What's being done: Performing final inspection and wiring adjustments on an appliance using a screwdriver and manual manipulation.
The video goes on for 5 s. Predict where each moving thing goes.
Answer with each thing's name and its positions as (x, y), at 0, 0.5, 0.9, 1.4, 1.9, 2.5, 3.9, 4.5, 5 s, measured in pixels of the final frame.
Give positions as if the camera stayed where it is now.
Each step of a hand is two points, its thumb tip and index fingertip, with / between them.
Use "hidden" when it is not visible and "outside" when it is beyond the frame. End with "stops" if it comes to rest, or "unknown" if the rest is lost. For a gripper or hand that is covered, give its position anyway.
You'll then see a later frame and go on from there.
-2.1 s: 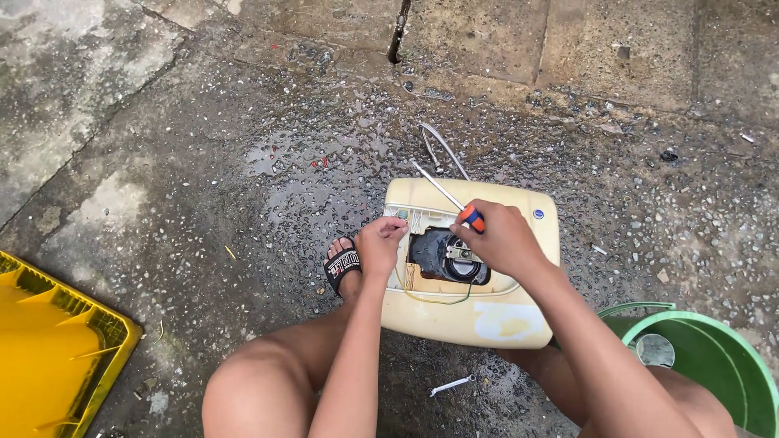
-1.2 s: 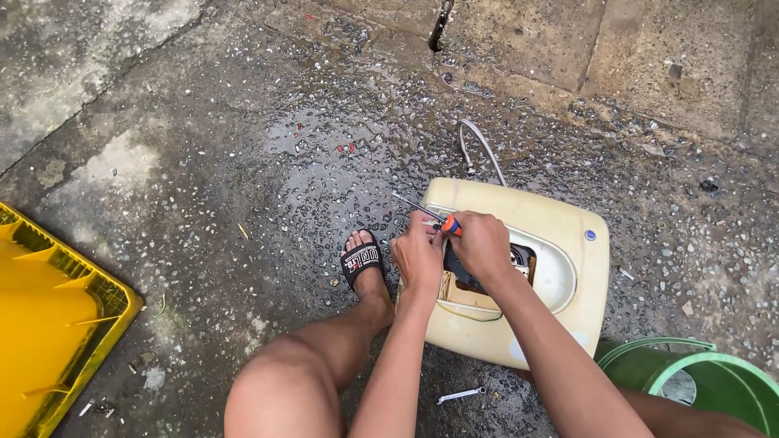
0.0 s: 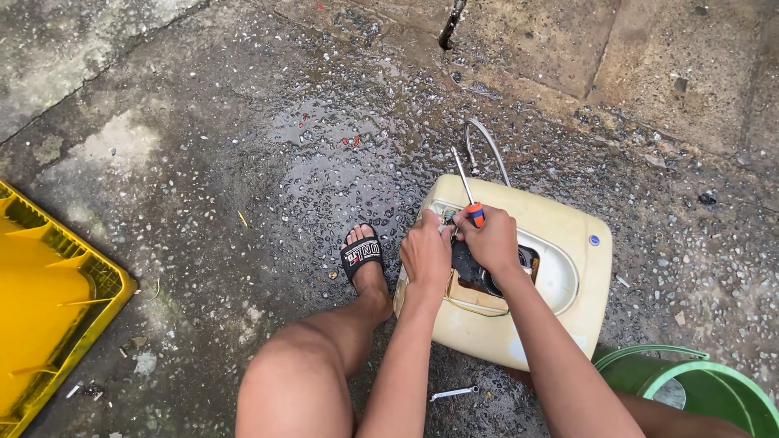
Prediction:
orange and blue screwdriver: (473, 209) (470, 210) (470, 209) (468, 212) (469, 211) (460, 217) (509, 232) (504, 233) (474, 220)
left hand: (450, 229)/(435, 229) (445, 228)/(439, 233) (447, 229)/(442, 224) (448, 229)/(445, 222) (448, 238)/(450, 225) (447, 233)/(441, 222) (448, 229)/(447, 229) (449, 229)/(447, 227) (446, 227)/(442, 220)
right hand: (460, 222)/(459, 223) (459, 222)/(458, 224) (461, 225)/(460, 225) (458, 226)/(460, 228) (452, 230)/(468, 227) (459, 230)/(461, 225) (524, 245)/(518, 230) (518, 245)/(513, 233) (491, 217)/(496, 209)

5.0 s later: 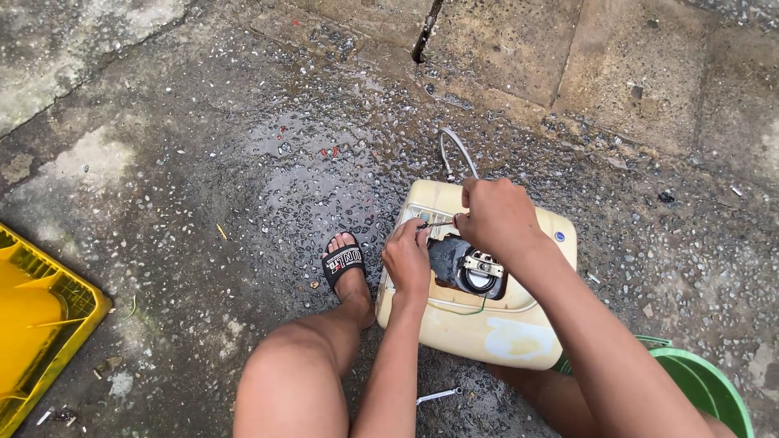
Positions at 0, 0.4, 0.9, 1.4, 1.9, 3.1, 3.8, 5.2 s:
orange and blue screwdriver: (452, 223) (472, 226) (462, 220) stops
right hand: (468, 220)/(471, 211) (488, 236)/(483, 217) (473, 214)/(494, 208) (480, 224)/(489, 209) (456, 206)/(495, 212) (471, 223)/(481, 208) (470, 224)/(472, 207) (464, 212)/(485, 226)

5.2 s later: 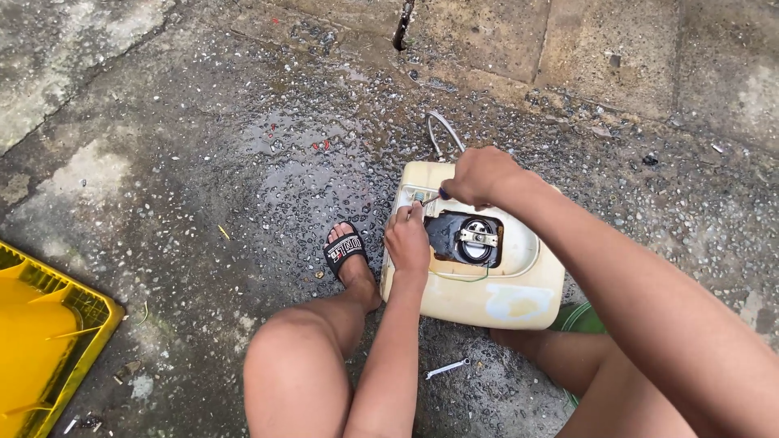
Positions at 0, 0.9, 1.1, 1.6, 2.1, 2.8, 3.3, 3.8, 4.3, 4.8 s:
left hand: (414, 217)/(420, 205) (421, 237)/(416, 204) (419, 234)/(417, 203) (420, 231)/(418, 204) (421, 230)/(419, 203) (420, 228)/(417, 203) (420, 231)/(417, 205) stops
right hand: (448, 186)/(469, 197) (446, 180)/(443, 171) (441, 182)/(464, 190) (455, 197)/(454, 164) (430, 189)/(445, 175) (434, 180)/(431, 176) (434, 182)/(457, 179) (437, 185)/(453, 185) (431, 203)/(443, 177) (447, 191)/(447, 182)

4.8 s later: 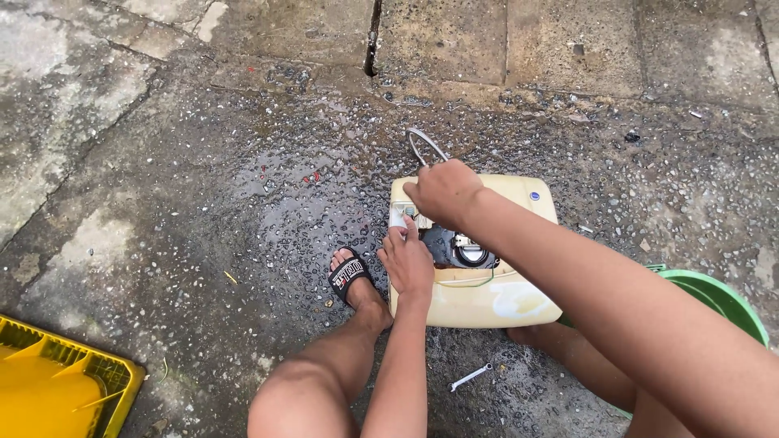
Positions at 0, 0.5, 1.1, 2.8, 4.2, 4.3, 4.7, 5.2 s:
orange and blue screwdriver: hidden hidden (463, 242) outside (637, 220) (626, 215) (606, 192) (577, 189)
small metal screw: hidden hidden hidden hidden (471, 201) (472, 203) (482, 217) (466, 205)
left hand: (417, 241)/(410, 219) (417, 240)/(411, 219) (395, 246)/(395, 237) unknown
right hand: (427, 198)/(426, 190) (427, 200)/(425, 190) (467, 253)/(482, 235) (731, 419)/(734, 417) (719, 151)/(651, 170) (718, 160)/(657, 173) (704, 158)/(649, 169) (644, 161)/(615, 170)

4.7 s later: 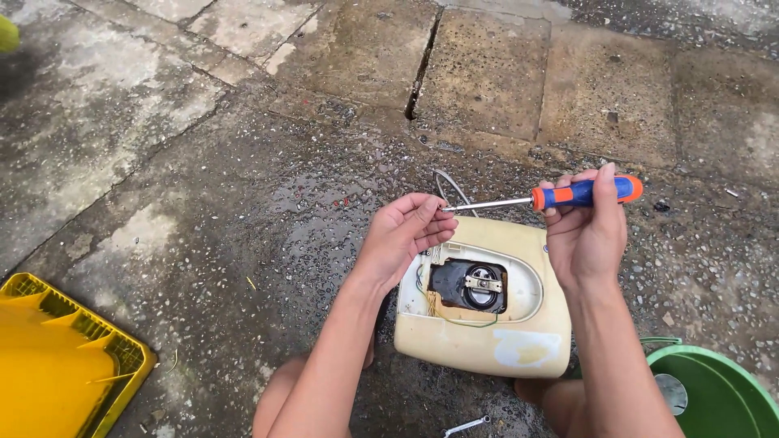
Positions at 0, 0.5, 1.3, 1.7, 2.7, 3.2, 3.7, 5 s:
orange and blue screwdriver: (547, 197) (527, 196) (431, 205) (422, 215) (419, 234) hidden hidden hidden
left hand: (433, 199)/(443, 204) (421, 198)/(426, 197) (412, 243)/(412, 242) (410, 242)/(406, 247) (438, 242)/(424, 213) stops
right hand: (620, 171)/(583, 180) (579, 174)/(559, 182) (418, 213)/(432, 190) (411, 223)/(422, 203) (428, 217)/(443, 219) (426, 221)/(429, 213) (420, 221)/(431, 217) (424, 228)/(430, 223)

